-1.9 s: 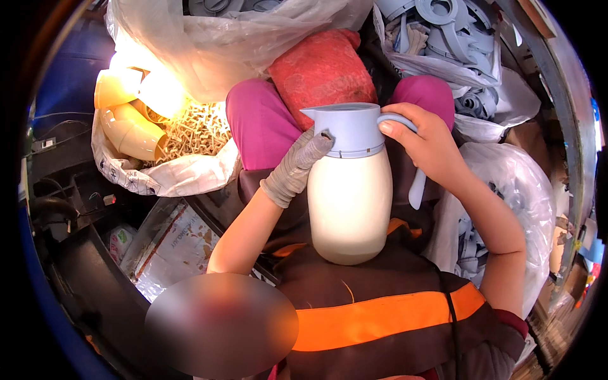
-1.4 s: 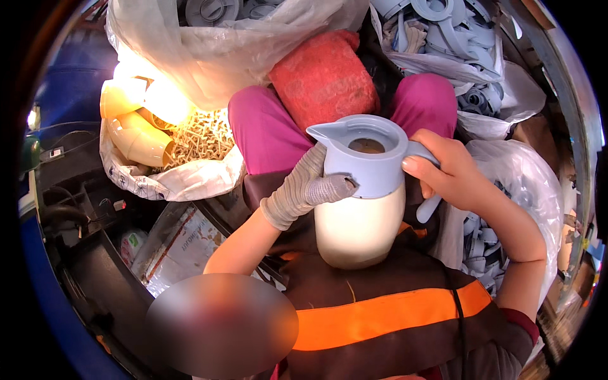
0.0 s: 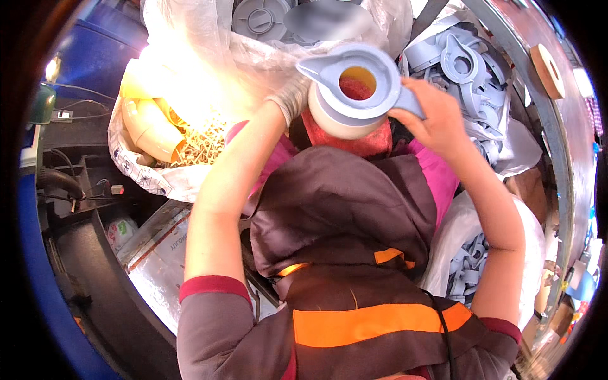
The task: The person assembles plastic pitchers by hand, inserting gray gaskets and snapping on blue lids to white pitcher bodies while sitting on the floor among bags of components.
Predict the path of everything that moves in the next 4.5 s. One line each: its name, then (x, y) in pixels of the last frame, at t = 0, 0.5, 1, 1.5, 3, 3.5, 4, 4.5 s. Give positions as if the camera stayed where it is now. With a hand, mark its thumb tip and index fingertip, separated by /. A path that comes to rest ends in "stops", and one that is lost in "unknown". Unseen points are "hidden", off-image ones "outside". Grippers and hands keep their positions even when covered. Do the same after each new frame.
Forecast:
cream plastic pitcher body: (342, 122) (350, 114) (356, 112) (359, 112) hidden (235, 109) (275, 104) (322, 120)
blue pitcher top with spout and handle: (356, 84) (370, 69) (385, 68) (383, 66) (404, 78) (178, 156) (209, 132) (240, 139)
round gray pitcher base: hidden hidden hidden hidden hidden (285, 2) (356, 80) (397, 115)
left hand: (323, 69)/(331, 65) (314, 76)/(321, 72) (334, 42)/(352, 42) (344, 55)/(355, 50) (405, 97)/(382, 64) (179, 150)/(189, 135) (196, 125)/(221, 108) (225, 121)/(257, 106)
right hand: (392, 110)/(398, 79) (396, 97)/(404, 88) (402, 98)/(412, 91) (400, 100)/(409, 84) (544, 52)/(557, 51) (279, 17)/(276, 13) (356, 81)/(351, 30) (405, 122)/(398, 90)

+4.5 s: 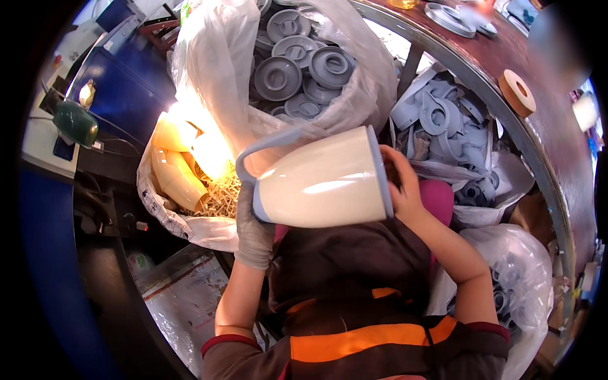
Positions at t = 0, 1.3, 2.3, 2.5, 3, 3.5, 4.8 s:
cream plastic pitcher body: (320, 182) (575, 118) (575, 118) (575, 118) hidden hidden hidden
round gray pitcher base: (382, 173) (557, 138) hidden hidden hidden hidden hidden
cream plastic pitcher body: hidden hidden hidden hidden (236, 315) (214, 294) (340, 275)
left hand: (245, 183)/(269, 172) (303, 255)/(306, 251) (352, 221)/(357, 222) (347, 224)/(353, 218) (202, 258)/(196, 255) (214, 292)/(203, 288) (299, 246)/(301, 228)
right hand: (382, 178)/(378, 152) (583, 153)/(584, 151) (360, 240)/(359, 234) (343, 243)/(346, 241) (368, 232)/(364, 230) (361, 223)/(358, 222) (358, 246)/(352, 236)

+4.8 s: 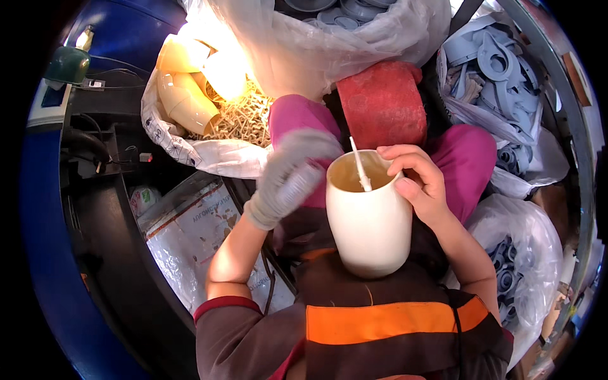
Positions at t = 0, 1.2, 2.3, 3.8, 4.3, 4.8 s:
cream plastic pitcher body: (370, 218) (430, 222) (379, 223) (387, 231) (392, 235) (385, 115)
blue pitcher top with spout and handle: hidden hidden (418, 153) (404, 165) (424, 181) (404, 77)
left hand: (326, 176)/(329, 153) (383, 146)/(400, 149) (397, 152)/(412, 138) (399, 188)/(412, 158) (363, 190)/(377, 203) (372, 58)/(375, 64)
right hand: (396, 185)/(390, 172) (481, 257)/(483, 258) (418, 238)/(452, 165) (443, 172)/(439, 158) (461, 199)/(459, 191) (436, 101)/(438, 84)

